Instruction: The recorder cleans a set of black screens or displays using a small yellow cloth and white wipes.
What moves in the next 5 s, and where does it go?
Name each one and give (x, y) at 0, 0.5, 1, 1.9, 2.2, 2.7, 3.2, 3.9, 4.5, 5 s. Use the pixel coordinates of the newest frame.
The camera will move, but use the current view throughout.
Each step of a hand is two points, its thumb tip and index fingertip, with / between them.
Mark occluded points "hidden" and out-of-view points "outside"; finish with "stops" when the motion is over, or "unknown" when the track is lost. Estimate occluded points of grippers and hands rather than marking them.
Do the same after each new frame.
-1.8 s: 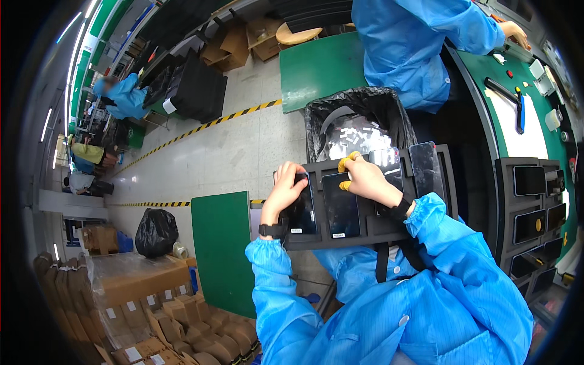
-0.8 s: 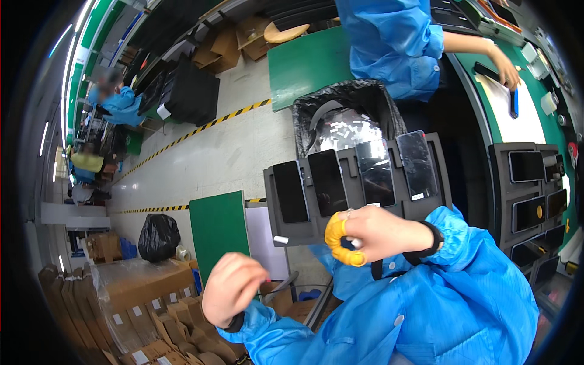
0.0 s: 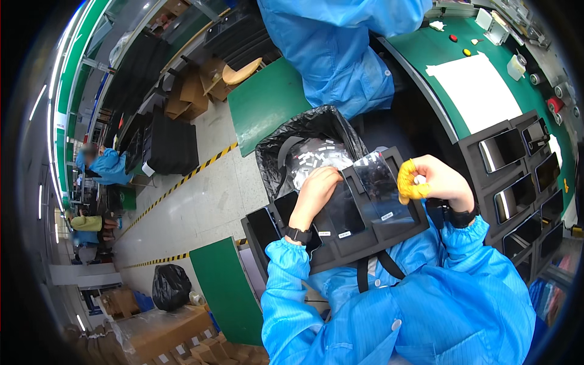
white cleaning wipe: (419, 180) hidden hidden (420, 206) (414, 212) (397, 226) (387, 222) (383, 220) (377, 223) (371, 227)
clear protective film with label: (342, 208) (345, 256) hidden hidden hidden hidden hidden hidden hidden hidden
clear protective film with label: (379, 187) (380, 185) (375, 186) (302, 174) (314, 146) hidden hidden hidden hidden hidden
left hand: (335, 185)/(338, 181) (335, 294)/(351, 283) (341, 297)/(358, 285) (281, 178)/(284, 172) (299, 153)/(301, 145) (385, 234)/(387, 229) (377, 252)/(382, 250) (370, 236)/(360, 217) (374, 237)/(357, 215) (366, 237)/(355, 221)
right hand: (403, 194)/(402, 190) (383, 158)/(384, 152) (378, 162)/(375, 156) (435, 186)/(409, 181) (425, 210)/(404, 186) (399, 233)/(398, 194) (402, 208)/(397, 201) (408, 206)/(401, 199) (393, 221)/(393, 194) (380, 236)/(380, 209)

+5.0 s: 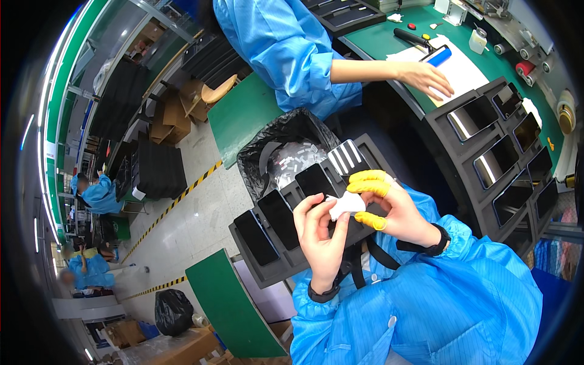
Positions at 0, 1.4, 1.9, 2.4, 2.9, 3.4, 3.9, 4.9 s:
white cleaning wipe: (348, 205) (486, 29) (481, 35) hidden hidden hidden (379, 171) (339, 195)
left hand: (345, 217)/(331, 201) (374, 198)/(371, 189) (379, 194)/(376, 189) (384, 194)/(381, 190) (378, 204)/(374, 199) (361, 207)/(358, 202) (344, 212)/(340, 207) (341, 207)/(328, 191)
right hand: (358, 214)/(352, 185) (487, 31)/(486, 27) (488, 44)/(483, 34) (478, 43)/(475, 35) (460, 56)/(457, 48) (462, 69)/(458, 62) (389, 163)/(384, 158) (343, 192)/(335, 178)

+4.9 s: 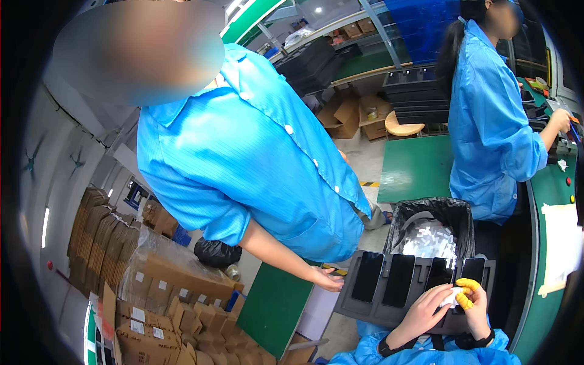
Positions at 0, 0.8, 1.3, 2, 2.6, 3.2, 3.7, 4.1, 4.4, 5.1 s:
white cleaning wipe: (453, 297) (450, 309) (450, 304) (448, 321) (441, 330) (447, 334) (439, 327) (448, 324) (451, 325) (455, 320)
left hand: (447, 305)/(450, 289) (443, 315)/(444, 305) (442, 310)/(444, 300) (441, 327)/(444, 317) (440, 340)/(442, 328) (435, 339)/(447, 329) (439, 331)/(439, 320) (446, 328)/(444, 322) (446, 330)/(446, 325) (439, 325)/(440, 315)
right hand: (456, 296)/(459, 282) (445, 320)/(452, 300) (446, 314)/(451, 301) (446, 329)/(450, 321) (444, 338)/(445, 333) (447, 335)/(449, 330) (442, 333)/(441, 328) (444, 338)/(450, 317) (449, 333)/(453, 319) (460, 316)/(462, 307)

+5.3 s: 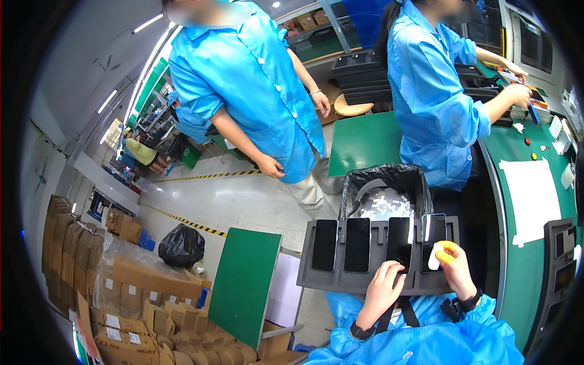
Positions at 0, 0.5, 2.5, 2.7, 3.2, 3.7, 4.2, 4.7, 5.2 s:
white cleaning wipe: (435, 256) (440, 235) (425, 245) (430, 210) (439, 234) (436, 257) (438, 238) (440, 196) (427, 259)
left hand: (404, 276)/(402, 269) (410, 279)/(410, 274) (416, 286)/(415, 287) stops
right hand: (437, 254)/(437, 244) (438, 234)/(438, 225) (432, 252)/(428, 246) (435, 225)/(431, 219) (445, 241)/(442, 237) (442, 259)/(437, 254) (443, 244)/(441, 238) (442, 205)/(441, 200) (434, 267)/(428, 261)

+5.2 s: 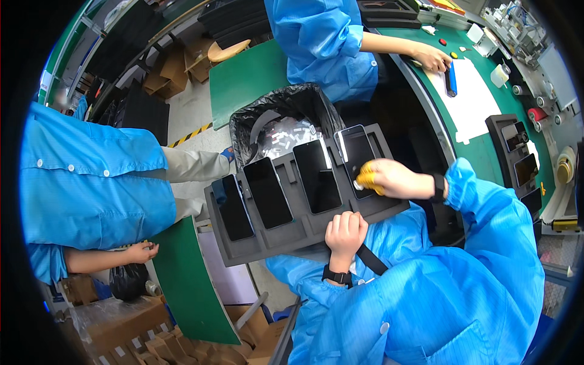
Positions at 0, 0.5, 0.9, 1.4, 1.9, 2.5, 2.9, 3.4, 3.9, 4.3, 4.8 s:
white cleaning wipe: (359, 183) (361, 177) (365, 187) (317, 142) (312, 199) (309, 137) (294, 121) (299, 143) (309, 185) (323, 217) (286, 199)
left hand: (358, 215)/(356, 218) (358, 216)/(356, 219) (357, 216)/(356, 219) (354, 225)/(352, 224) (353, 225)/(351, 225) (353, 224)/(352, 224) (351, 222)/(350, 222) (350, 222)/(348, 223) (338, 233)/(337, 232) (157, 359)/(140, 356) (295, 241)/(293, 238)
right hand: (371, 189)/(360, 186) (375, 183)/(362, 179) (375, 191)/(366, 186) (331, 160)/(324, 157) (320, 192)/(317, 189) (312, 146)/(310, 141) (302, 140)/(298, 137) (310, 148)/(305, 144) (323, 191)/(315, 190) (334, 217)/(330, 214) (302, 199)/(291, 198)

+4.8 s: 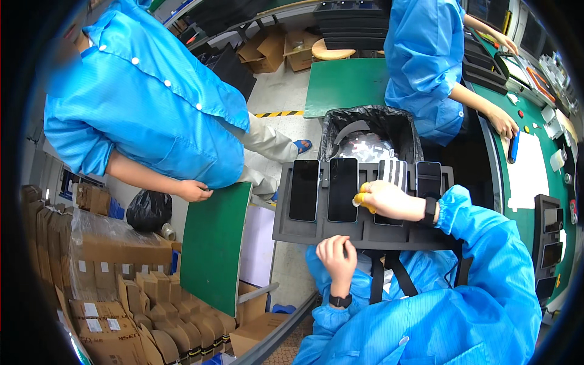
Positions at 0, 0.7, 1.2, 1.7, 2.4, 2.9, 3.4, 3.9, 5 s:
white cleaning wipe: (356, 202) (361, 150) (348, 153) (342, 180) (336, 175) (335, 215) (335, 220) (358, 195) (343, 130)
left hand: (346, 243)/(346, 239) (356, 243)/(357, 242) stops
right hand: (369, 208)/(360, 202) (363, 168)/(361, 163) (356, 169)/(353, 165) (353, 183)/(350, 181) (343, 193)/(342, 188) (344, 211)/(340, 208) (347, 225)/(341, 221) (369, 204)/(360, 201) (347, 137)/(348, 136)

